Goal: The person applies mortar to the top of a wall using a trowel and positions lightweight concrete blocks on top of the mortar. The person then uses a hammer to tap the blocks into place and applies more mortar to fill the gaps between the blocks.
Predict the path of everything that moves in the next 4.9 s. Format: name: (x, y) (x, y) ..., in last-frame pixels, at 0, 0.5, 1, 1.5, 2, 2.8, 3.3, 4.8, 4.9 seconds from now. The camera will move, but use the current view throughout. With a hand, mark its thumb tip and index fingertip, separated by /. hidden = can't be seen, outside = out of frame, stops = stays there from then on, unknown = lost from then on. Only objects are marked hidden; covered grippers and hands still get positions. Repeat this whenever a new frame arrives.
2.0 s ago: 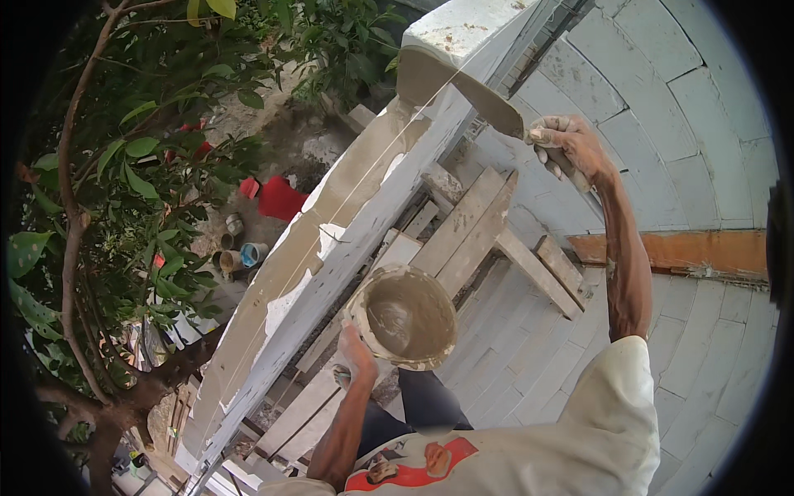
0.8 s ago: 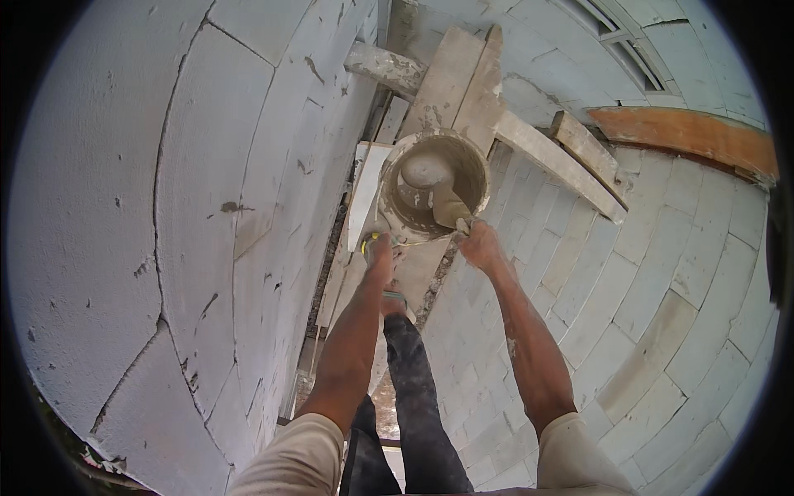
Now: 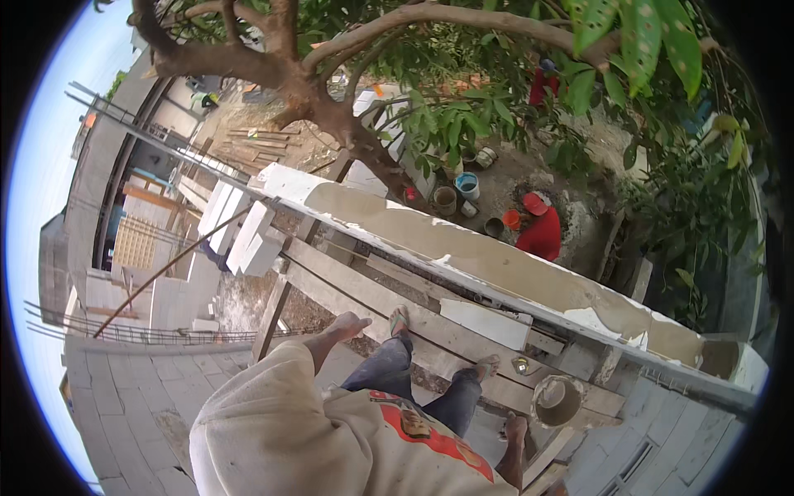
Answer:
white concrete block with stained edge: (252, 236) (252, 236) (252, 236) (252, 236) (252, 236) (249, 244) (242, 236) (220, 230) (225, 236)
left hand: (371, 321)/(358, 334) (309, 351)/(313, 354) (279, 339)/(285, 345) (270, 335)/(274, 340) (234, 291)/(246, 299) (227, 275)/(237, 282) (225, 255)/(220, 261) (209, 248)/(215, 229) (212, 248)/(218, 229)
right hand: (508, 415)/(503, 424) (444, 320)/(445, 322) (379, 281)/(383, 283) (280, 225)/(292, 220) (274, 227)/(281, 227) (264, 207)/(274, 208) (251, 216)/(254, 208) (235, 244)/(239, 226) (242, 252)/(247, 233)

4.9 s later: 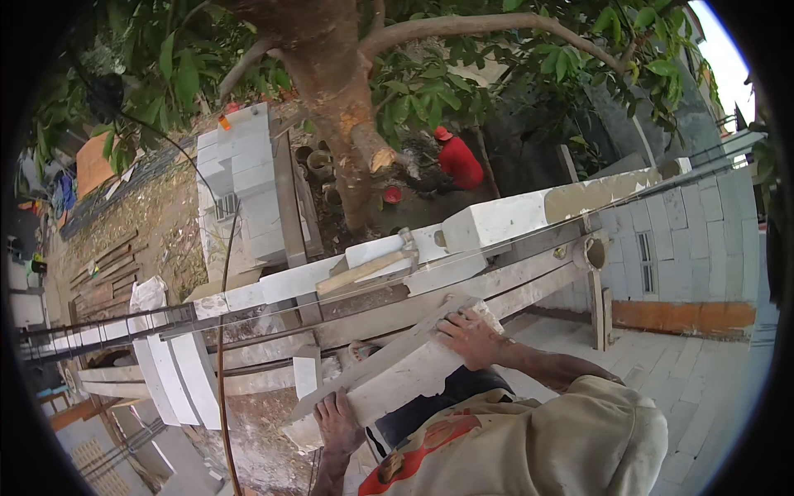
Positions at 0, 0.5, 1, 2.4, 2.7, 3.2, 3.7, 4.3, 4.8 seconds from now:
white concrete block with stained edge: (397, 376) (498, 333) (580, 285) (678, 165) (663, 170) (655, 172) (658, 174) (654, 172) (650, 173)
left hand: (355, 417)/(341, 389) (456, 365)/(458, 326) (551, 302)/(561, 268) (686, 182)/(686, 150) (666, 187)/(664, 156) (661, 188)/(655, 158) (662, 188)/(658, 158) (659, 184)/(657, 160) (624, 229)/(619, 224)
right hand: (463, 354)/(439, 333) (549, 331)/(539, 307) (618, 304)/(615, 272) (693, 171)/(691, 145) (677, 178)/(671, 151) (671, 182)/(664, 156) (673, 181)/(667, 155) (672, 179)/(665, 152) (662, 202)/(661, 201)

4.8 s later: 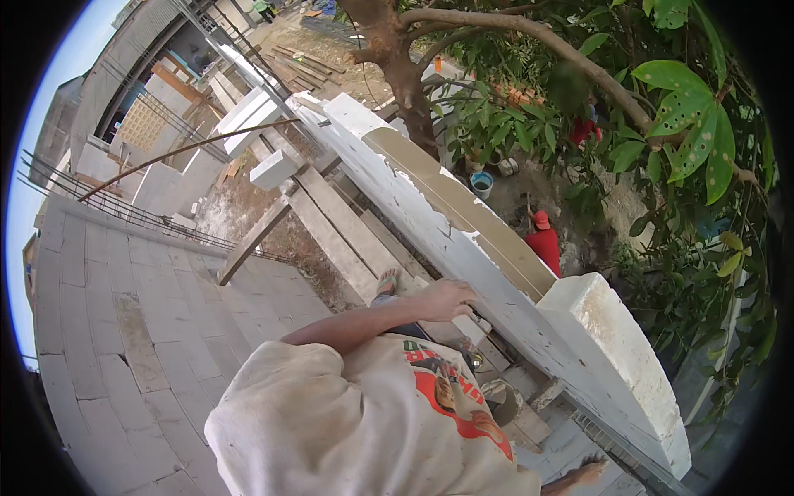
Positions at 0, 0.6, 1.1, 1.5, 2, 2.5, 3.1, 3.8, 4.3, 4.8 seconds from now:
claw hammer with wooden handle: (310, 107) (310, 107) (315, 131) (347, 212) (472, 354) (482, 333) (509, 328) (516, 344) (599, 440) (665, 454)
left hand: (468, 312)/(473, 302) (324, 138)/(315, 129) (315, 132)/(314, 133) (333, 211)/(329, 215) (447, 332)/(446, 331) (582, 330)/(628, 296) (585, 325)/(628, 295) (585, 326)/(629, 294) (603, 349)/(646, 324) (597, 349)/(642, 330)
right hand: (605, 452)/(607, 453) (428, 374)/(427, 386) (387, 360)/(391, 366) (370, 277)/(385, 278) (442, 331)/(456, 330) (461, 332)/(468, 340) (510, 320)/(507, 307) (513, 335)/(509, 323) (593, 428)/(592, 429) (653, 453)/(663, 453)

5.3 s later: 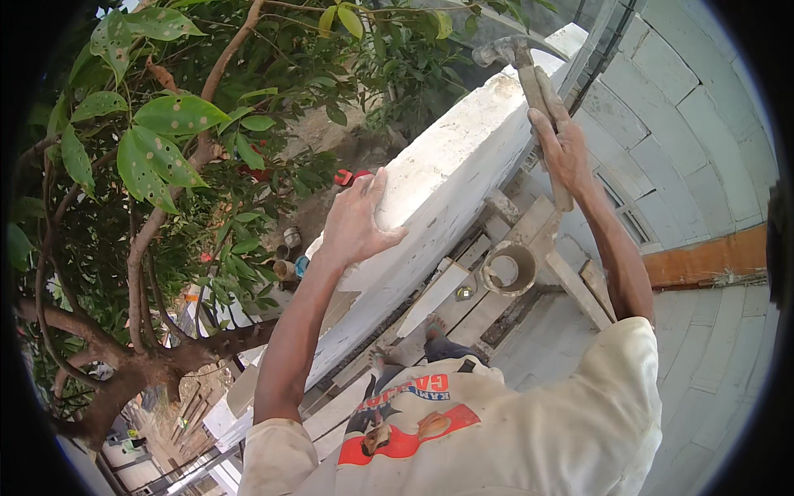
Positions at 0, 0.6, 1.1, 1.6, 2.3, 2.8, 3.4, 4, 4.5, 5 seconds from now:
mortar bucket: (507, 268) (507, 268) (507, 268) (507, 268) (513, 264) (496, 266) (416, 339) (351, 390) (362, 389) (371, 381)
mortar trowel: hidden hidden (499, 271) (499, 271) (499, 268) (508, 285) (431, 355) (369, 400) (356, 317) (357, 351)
claw hammer with wooden handle: (535, 99) (480, 121) (474, 117) (475, 118) hidden hidden hidden (457, 131) stops
left hand: (397, 232)/(379, 170) (401, 231)/(376, 170) (445, 340)/(449, 310) (429, 351)/(426, 340) (487, 285)/(487, 287) (475, 268)/(471, 271) (393, 315)/(398, 315) (317, 367)/(332, 360) (330, 368)/(343, 368) (345, 364)/(356, 362)
right hand: (532, 116)/(532, 93) (509, 134)/(494, 123) (501, 107)/(471, 91) (547, 155)/(545, 138) (501, 260)/(502, 269) (513, 314)/(517, 305) (433, 372)/(437, 366) (398, 421)/(404, 414) (387, 313)/(398, 317) (413, 348)/(424, 359)

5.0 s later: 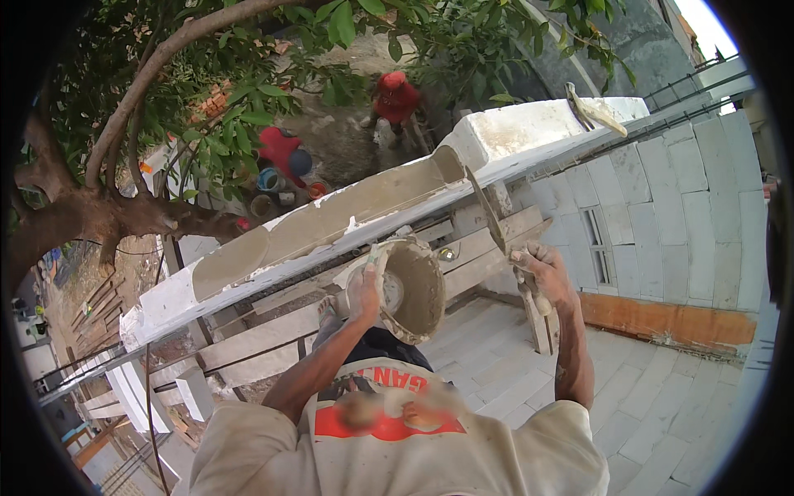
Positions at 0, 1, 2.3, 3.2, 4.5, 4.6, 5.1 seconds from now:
mortar bucket: (403, 289) (417, 289) (426, 289) stops
mortar trowel: (493, 223) (435, 330) hidden hidden hidden hidden hidden
left hand: (370, 264)/(372, 268) (405, 275)/(399, 279) (253, 351)/(250, 359) (249, 438)/(257, 438) (154, 441)/(158, 440) (143, 434)/(148, 434) (163, 430)/(173, 431)
right hand: (514, 247)/(517, 262) (429, 344)/(427, 351) (410, 334)/(411, 336) (222, 328)/(226, 326) (140, 360)/(137, 358) (138, 372)/(135, 368) (128, 360)/(129, 348)

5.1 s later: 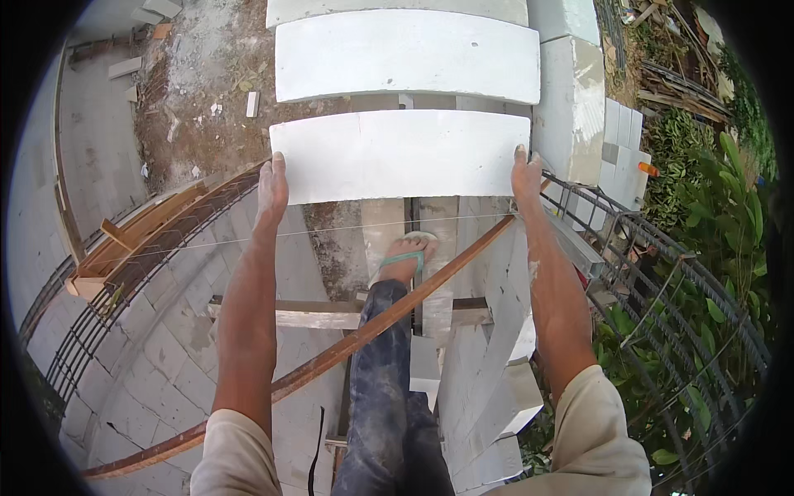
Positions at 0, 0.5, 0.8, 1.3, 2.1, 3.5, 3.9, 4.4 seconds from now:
clean white concrete block: (399, 155) (380, 163) (375, 170) (377, 156) (446, 452) outside outside outside
left hand: (270, 156)/(267, 169) (255, 159)/(263, 172) (255, 149)/(252, 170) (299, 184)/(311, 136) (373, 492)/(475, 490) outside outside outside
right hand: (511, 144)/(526, 152) (508, 133)/(509, 153) (491, 129)/(509, 139) (442, 173)/(430, 127) (467, 468)/(509, 445) outside outside outside

